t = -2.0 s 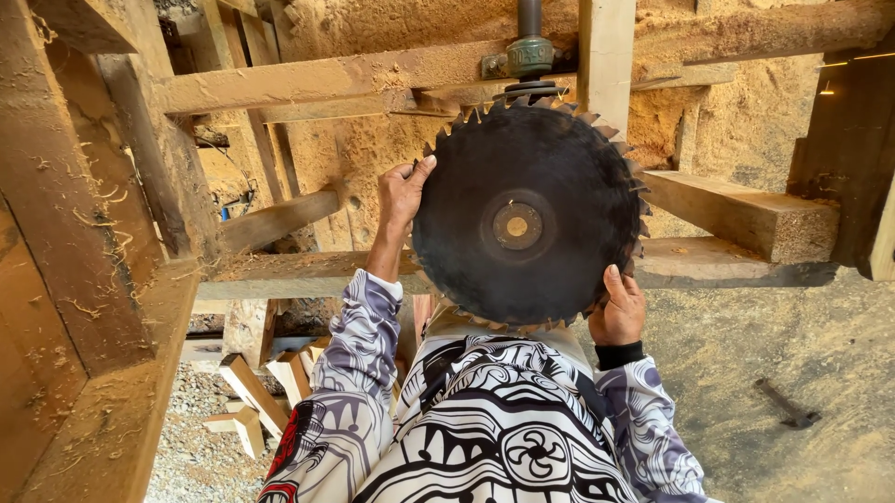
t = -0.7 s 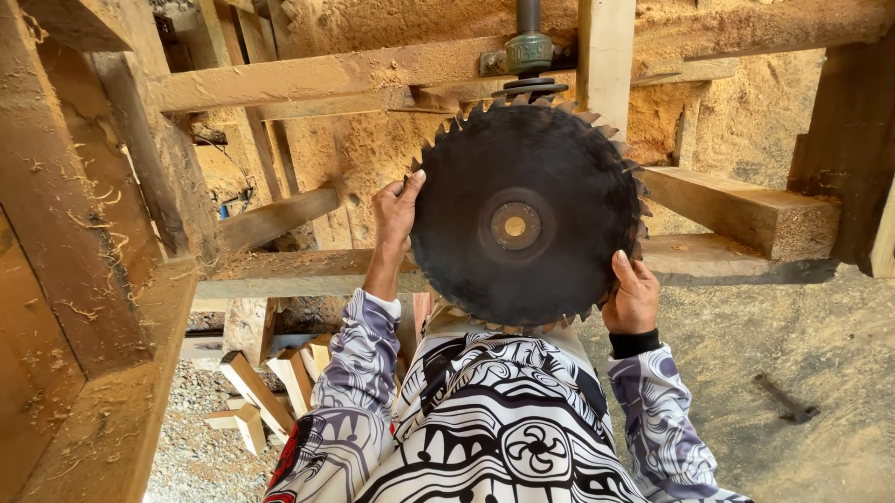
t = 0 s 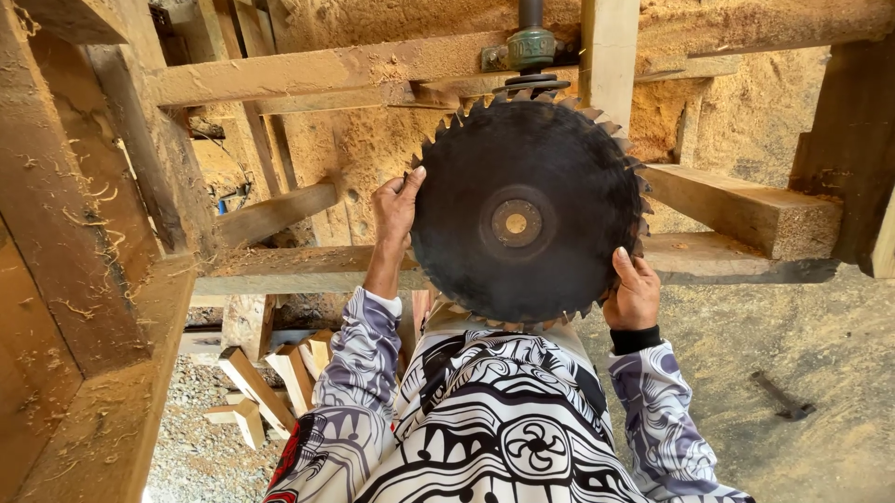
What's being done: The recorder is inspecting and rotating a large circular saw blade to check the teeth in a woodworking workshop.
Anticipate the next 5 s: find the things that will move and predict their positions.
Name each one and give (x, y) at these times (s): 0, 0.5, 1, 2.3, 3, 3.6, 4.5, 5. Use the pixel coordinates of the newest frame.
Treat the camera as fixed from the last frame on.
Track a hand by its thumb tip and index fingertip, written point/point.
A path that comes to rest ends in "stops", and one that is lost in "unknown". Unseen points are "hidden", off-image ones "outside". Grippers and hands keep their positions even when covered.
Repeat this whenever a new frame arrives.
large black circular saw blade: (526, 212) (526, 214) (525, 213) (524, 216) (525, 216) (525, 215) (524, 214) (542, 238)
left hand: (420, 170)/(410, 202) (419, 172)/(411, 202) (420, 172)/(410, 203) (415, 181)/(407, 207) (416, 180)/(409, 204) (415, 181)/(410, 204) (414, 180)/(407, 205) (418, 222)/(415, 219)
right hand: (621, 249)/(612, 244) (620, 250)/(611, 247) (620, 250)/(612, 244) (625, 245)/(624, 234) (624, 245)/(624, 232) (623, 243)/(623, 232) (623, 243)/(625, 232) (678, 260)/(661, 254)

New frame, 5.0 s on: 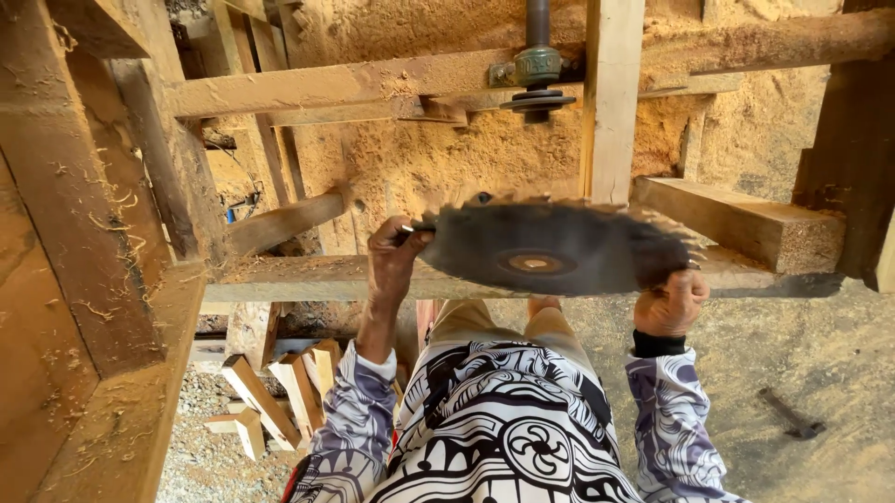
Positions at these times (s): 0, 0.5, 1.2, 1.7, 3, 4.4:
large black circular saw blade: (548, 250) (568, 273) (557, 279) (555, 277) (529, 228) (531, 233)
left hand: (427, 233)/(425, 230) (450, 262)/(441, 267) (471, 290)/(464, 291) (473, 287)/(470, 290) (441, 161)/(422, 194) (434, 181)/(421, 211)
right hand: (683, 274)/(666, 268) (721, 291)/(696, 265) (654, 290)/(630, 286) (654, 289)/(628, 277) (611, 289)/(595, 275) (620, 285)/(607, 272)

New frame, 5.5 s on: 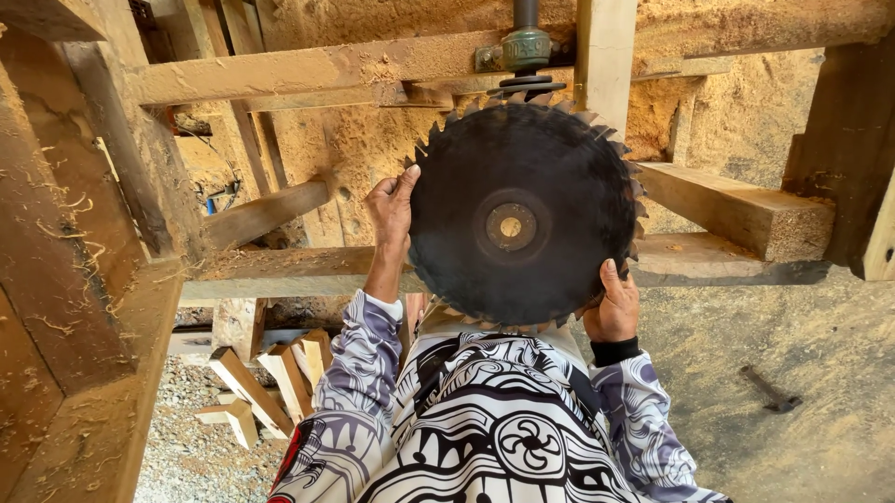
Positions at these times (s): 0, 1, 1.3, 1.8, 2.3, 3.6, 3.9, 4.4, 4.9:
left hand: (413, 169)/(405, 201) (413, 170)/(405, 203) (414, 178)/(411, 187) (415, 186)/(401, 212) (414, 185)/(403, 211) (415, 183)/(406, 208) (414, 184)/(402, 210) (414, 188)/(401, 216) (412, 187)/(398, 218)
right hand: (612, 261)/(599, 245) (612, 260)/(601, 244) (614, 260)/(603, 246) (618, 247)/(604, 235) (618, 241)/(605, 230) (617, 240)/(607, 228) (616, 240)/(605, 229) (618, 245)/(610, 233) (624, 234)/(618, 221)

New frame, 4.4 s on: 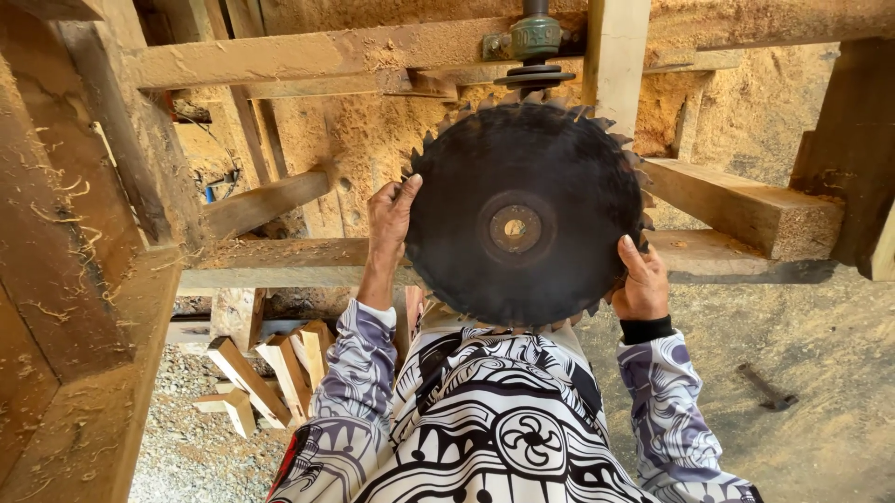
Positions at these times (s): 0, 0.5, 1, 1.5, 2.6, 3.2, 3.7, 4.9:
right hand: (626, 238)/(618, 226) (632, 226)/(626, 213) (633, 225)/(627, 213) (631, 225)/(626, 213) (626, 238)/(630, 211) (643, 215)/(637, 213) stops

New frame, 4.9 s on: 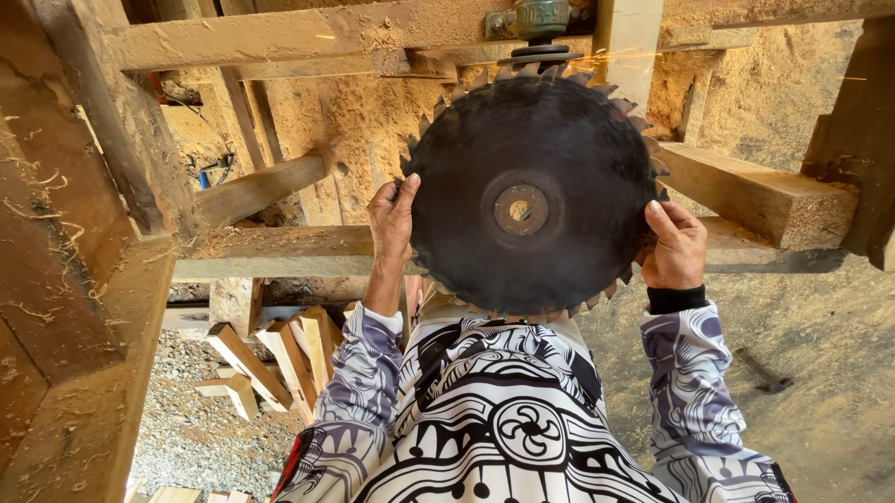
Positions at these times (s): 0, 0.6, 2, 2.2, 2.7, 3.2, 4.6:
left hand: (413, 177)/(410, 200) (413, 183)/(410, 206) (412, 181)/(408, 208) (411, 180)/(409, 205) (411, 180)/(410, 206) (411, 180)/(409, 206) (408, 184)/(399, 219)
right hand: (653, 205)/(646, 201) (643, 226)/(659, 182) (647, 211)/(648, 207) (647, 211)/(648, 207) (648, 211)/(648, 206) (646, 210)/(647, 206) (646, 205)/(641, 194)

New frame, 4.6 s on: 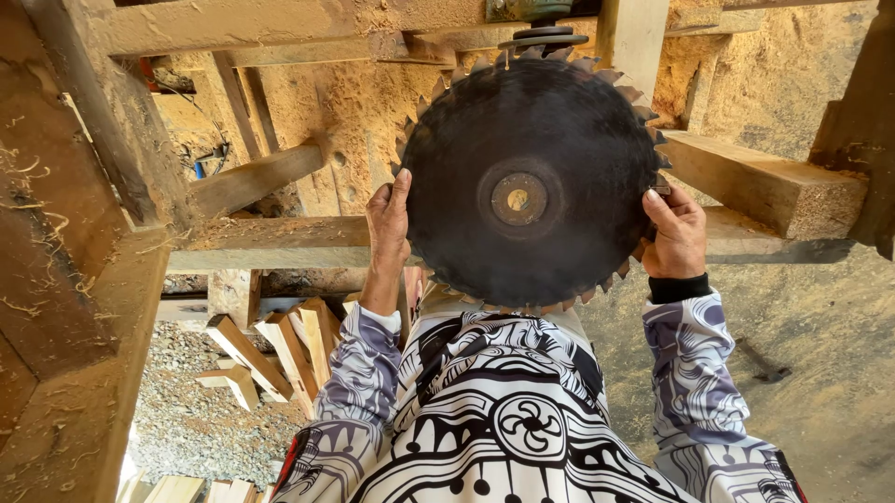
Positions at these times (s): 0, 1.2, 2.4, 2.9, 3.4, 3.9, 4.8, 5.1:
left hand: (403, 173)/(395, 208) (404, 172)/(393, 207) (402, 173)/(410, 180) (401, 174)/(402, 205) (400, 172)/(403, 200) (403, 177)/(408, 201) (403, 178)/(405, 209) (402, 179)/(406, 210)
right hand: (648, 193)/(643, 181) (646, 193)/(643, 179) (653, 196)/(651, 177) (641, 226)/(640, 218) (642, 217)/(641, 208) stops

